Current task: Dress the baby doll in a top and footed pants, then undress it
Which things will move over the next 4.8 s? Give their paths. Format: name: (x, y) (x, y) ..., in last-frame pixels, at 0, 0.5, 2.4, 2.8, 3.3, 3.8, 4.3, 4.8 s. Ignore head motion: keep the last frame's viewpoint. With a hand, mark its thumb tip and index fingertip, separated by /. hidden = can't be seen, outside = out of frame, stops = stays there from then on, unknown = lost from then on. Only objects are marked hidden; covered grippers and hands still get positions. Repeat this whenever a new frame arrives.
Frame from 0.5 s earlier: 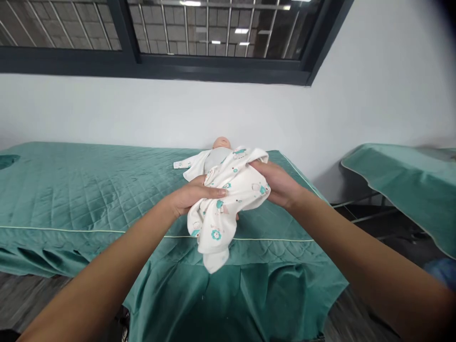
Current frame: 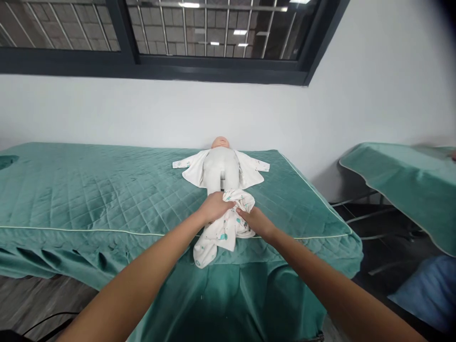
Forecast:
white patterned baby pants: (224, 224) (227, 221) (242, 199) (241, 199) (241, 202) (244, 203) (243, 206) (241, 206)

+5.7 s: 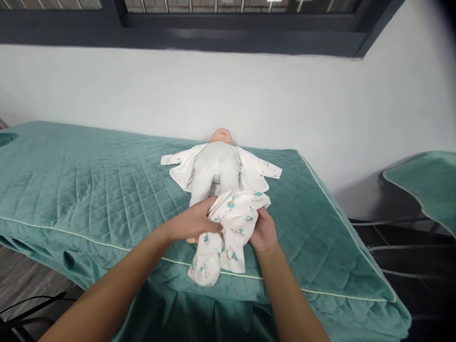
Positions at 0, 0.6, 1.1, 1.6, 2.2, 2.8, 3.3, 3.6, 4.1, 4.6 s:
white patterned baby pants: (229, 230) (228, 206) (219, 194) (217, 193) (210, 196) (210, 191) (216, 195) (211, 191) (217, 191) (209, 200)
left hand: (225, 230)/(232, 206) (221, 191)/(221, 187) (208, 171)/(213, 171) (208, 184)/(214, 178) (200, 169)/(205, 168) (201, 171)/(206, 168) (214, 185)/(212, 169) (203, 173)/(207, 169) (211, 184)/(213, 172) (197, 178)/(204, 175)
right hand: (252, 199)/(247, 195) (245, 174)/(242, 170) (229, 178)/(234, 166) (217, 166)/(218, 166) (206, 190)/(204, 185) (206, 178)/(203, 171) (211, 174)/(210, 172) (207, 178)/(204, 171) (214, 171)/(211, 169) (205, 184)/(203, 176)

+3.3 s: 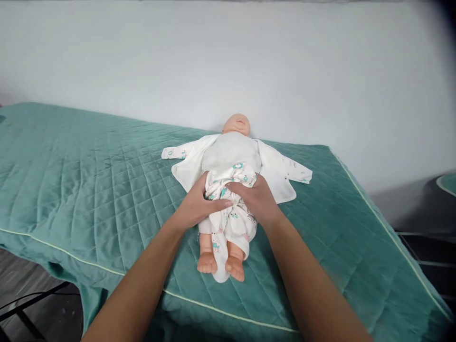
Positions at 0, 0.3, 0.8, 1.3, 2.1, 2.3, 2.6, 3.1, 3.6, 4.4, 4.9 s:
white patterned baby pants: (232, 211) (226, 207) (234, 208) (223, 221) (223, 255) (219, 251) (220, 249) (217, 244) (222, 216) (225, 217) (224, 219)
left hand: (231, 200)/(227, 173) (216, 180)/(220, 173) (226, 199)/(228, 178) (208, 191)/(218, 185) (195, 284)/(195, 269) (187, 268)/(189, 265) (189, 263)/(194, 259) (184, 208)/(185, 210) (200, 171)/(207, 169) (199, 178)/(197, 178) (199, 173)/(212, 182)
right hand: (226, 182)/(225, 177) (222, 190)/(217, 177) (231, 179)/(227, 174) (218, 196)/(214, 182) (224, 218)/(222, 215) (221, 216)/(222, 214) (223, 215)/(220, 215) (214, 225)/(213, 214) (219, 196)/(227, 201) (241, 186)/(240, 186) (234, 190)/(241, 194)

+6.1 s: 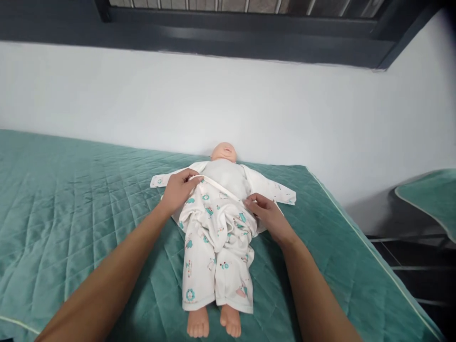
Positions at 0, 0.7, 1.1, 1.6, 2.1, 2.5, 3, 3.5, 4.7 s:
left hand: (201, 177)/(200, 180) (199, 182)/(195, 188) (198, 183)/(194, 188) (190, 198)/(194, 194) (193, 201)/(194, 195) (195, 196)/(197, 200) (197, 196)/(202, 186) (198, 192)/(204, 185) (197, 178)/(202, 179)
right hand: (243, 200)/(247, 207) (244, 195)/(251, 196) (242, 190)/(247, 194) (241, 204)/(246, 203) (240, 207)/(242, 202) (240, 208)/(238, 205) (239, 202)/(237, 194) (244, 199)/(242, 195) (246, 197)/(248, 189)

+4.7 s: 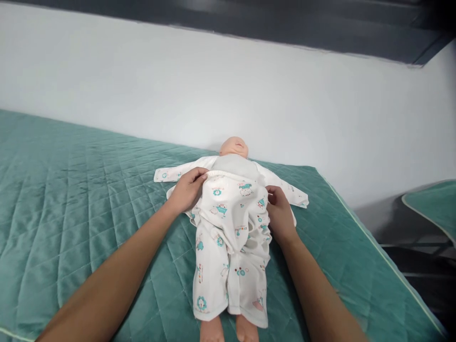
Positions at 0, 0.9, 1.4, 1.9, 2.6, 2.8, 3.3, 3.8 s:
white patterned baby pants: (232, 243) (232, 247) (230, 248) (229, 243) (230, 243) (231, 242) (233, 233) (229, 230)
left hand: (208, 174)/(212, 175) (219, 179)/(214, 178) (218, 178)/(215, 179) (209, 171)/(205, 174) (210, 168)/(211, 169) (215, 168)/(220, 165) (213, 158)/(214, 157) (206, 179)/(213, 164)
right hand: (260, 197)/(262, 189) (260, 190)/(259, 189) (251, 194)/(261, 202) (254, 182)/(256, 192) (249, 176)/(250, 182) (250, 175)/(248, 181) (249, 163)/(251, 170) unknown

